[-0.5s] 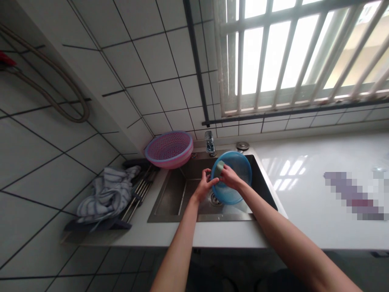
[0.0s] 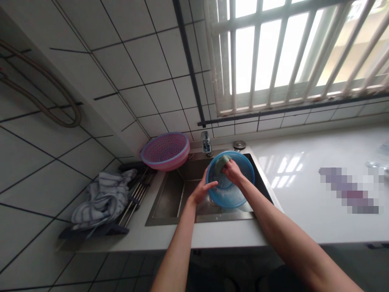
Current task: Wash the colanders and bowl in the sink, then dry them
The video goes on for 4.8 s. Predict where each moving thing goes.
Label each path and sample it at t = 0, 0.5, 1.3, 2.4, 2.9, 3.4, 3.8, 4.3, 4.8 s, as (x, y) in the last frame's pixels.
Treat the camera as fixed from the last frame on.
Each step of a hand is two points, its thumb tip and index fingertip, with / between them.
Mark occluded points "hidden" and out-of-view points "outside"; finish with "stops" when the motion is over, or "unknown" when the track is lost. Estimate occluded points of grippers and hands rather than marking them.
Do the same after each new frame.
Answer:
green sponge: (222, 162) (221, 164) (218, 166) (221, 165) (226, 161) (214, 193) (209, 175) (205, 189) (209, 180)
left hand: (217, 183)/(212, 165) (218, 184)/(214, 167) (208, 174)/(215, 171) (218, 182)/(213, 166) (213, 177)/(213, 166) (201, 170)/(209, 167) (206, 173)/(216, 175) (203, 170)/(213, 174) (208, 173)/(213, 172)
right hand: (219, 161)/(219, 162) (219, 162)/(219, 163) (214, 167)/(215, 167) (220, 161)/(221, 163) (225, 158)/(225, 158) (219, 198)/(218, 197) (207, 179)/(209, 180) (208, 194)/(207, 192) (207, 179)/(208, 178)

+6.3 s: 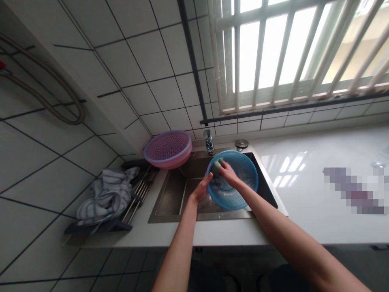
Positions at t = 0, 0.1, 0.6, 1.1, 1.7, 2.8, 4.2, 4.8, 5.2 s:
green sponge: (218, 166) (211, 180) (220, 165) (221, 165) (217, 170) (222, 164) (223, 161) (214, 171) (210, 181)
left hand: (212, 173)/(218, 169) (209, 171)/(218, 172) (212, 174)/(217, 168) (219, 181)/(216, 165) (215, 175)/(209, 166) (218, 186)/(219, 173) (222, 188)/(215, 165) (213, 174)/(213, 165) (210, 171)/(217, 170)
right hand: (216, 166)/(216, 167) (207, 180)/(209, 181) (219, 161)/(218, 163) (221, 159)/(221, 164) (214, 169)/(214, 170) (219, 163)/(220, 163) (225, 156)/(225, 160) (212, 171)/(213, 171) (208, 185)/(210, 185)

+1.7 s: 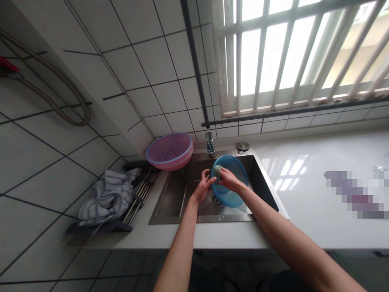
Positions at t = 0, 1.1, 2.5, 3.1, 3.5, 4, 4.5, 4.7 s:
green sponge: (218, 172) (223, 166) (224, 163) (215, 173) (211, 183) (212, 182) (223, 166) (209, 188)
left hand: (216, 178)/(210, 168) (219, 188)/(220, 175) (223, 190)/(216, 167) (214, 176)/(214, 167) (211, 173)/(218, 172) (209, 172)/(213, 167) (215, 174)/(217, 166) (207, 171)/(210, 166)
right hand: (215, 171)/(215, 172) (220, 165)/(221, 166) (226, 158)/(226, 162) (213, 173)/(214, 173) (209, 187)/(211, 187) (210, 184)/(210, 185) (221, 164)/(221, 165) (209, 191)/(210, 191)

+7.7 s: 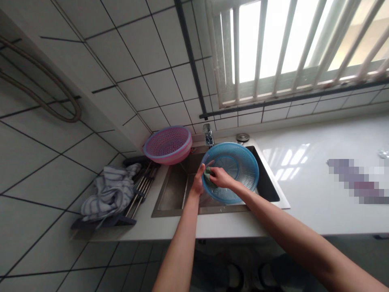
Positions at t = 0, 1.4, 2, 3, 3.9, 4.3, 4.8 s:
green sponge: (208, 174) (212, 172) (209, 175) (221, 159) (215, 166) (210, 173) (212, 169)
left hand: (204, 163)/(212, 161) (206, 165)/(214, 162) (205, 166)/(213, 163) (217, 170)/(214, 162) (213, 168)/(217, 164) stops
right hand: (209, 177)/(209, 179) (212, 175)/(211, 177) (207, 176)/(207, 178) (219, 157)/(219, 157) (211, 166)/(212, 168) (207, 175)/(209, 177) (209, 172)/(212, 174)

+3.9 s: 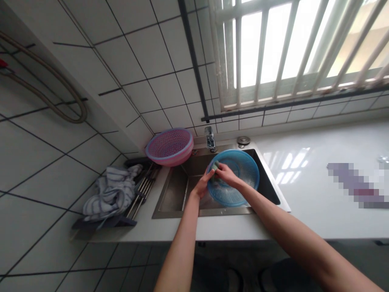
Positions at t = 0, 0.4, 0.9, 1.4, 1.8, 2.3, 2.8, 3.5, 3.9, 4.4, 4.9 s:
green sponge: (216, 168) (211, 175) (213, 171) (214, 174) (212, 176) (211, 175) (212, 178) (212, 181) (216, 165) (223, 161) (222, 162)
right hand: (213, 168)/(213, 170) (208, 177)/(210, 179) (210, 174)/(213, 176) (210, 175)/(213, 177) (208, 175)/(212, 179) (208, 176)/(211, 178) (208, 177)/(211, 180) (208, 180)/(210, 180) (215, 163)/(217, 167) (222, 157)/(221, 162) (222, 157)/(221, 160)

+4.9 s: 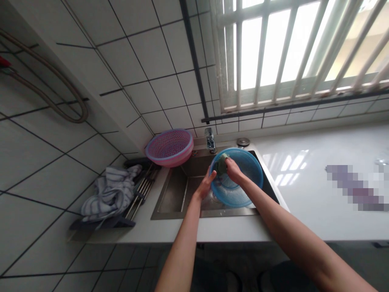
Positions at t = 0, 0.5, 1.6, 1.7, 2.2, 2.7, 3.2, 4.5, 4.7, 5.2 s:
blue plastic colander: (236, 178) (235, 177) (235, 171) (229, 170) (236, 178) (236, 175) (234, 179) (234, 179) (223, 173) (230, 179)
green sponge: (222, 163) (221, 165) (219, 164) (213, 170) (226, 162) (222, 162) (217, 167) (220, 163) (213, 186) (217, 168)
left hand: (215, 171)/(217, 164) (216, 173)/(216, 164) (219, 174)/(213, 165) (219, 177)/(209, 162) (227, 187)/(220, 164) (226, 182)/(214, 160) (217, 174)/(218, 165) (213, 170)/(217, 164) (207, 168)/(209, 161) (213, 171)/(217, 165)
right hand: (222, 157)/(221, 161) (220, 160)/(220, 163) (218, 166)/(218, 167) (215, 173)/(215, 174) (224, 158)/(223, 160) (222, 158)/(222, 160) (218, 161)/(218, 164) (217, 165)/(217, 166) (213, 189)/(218, 186) (216, 169)/(217, 168)

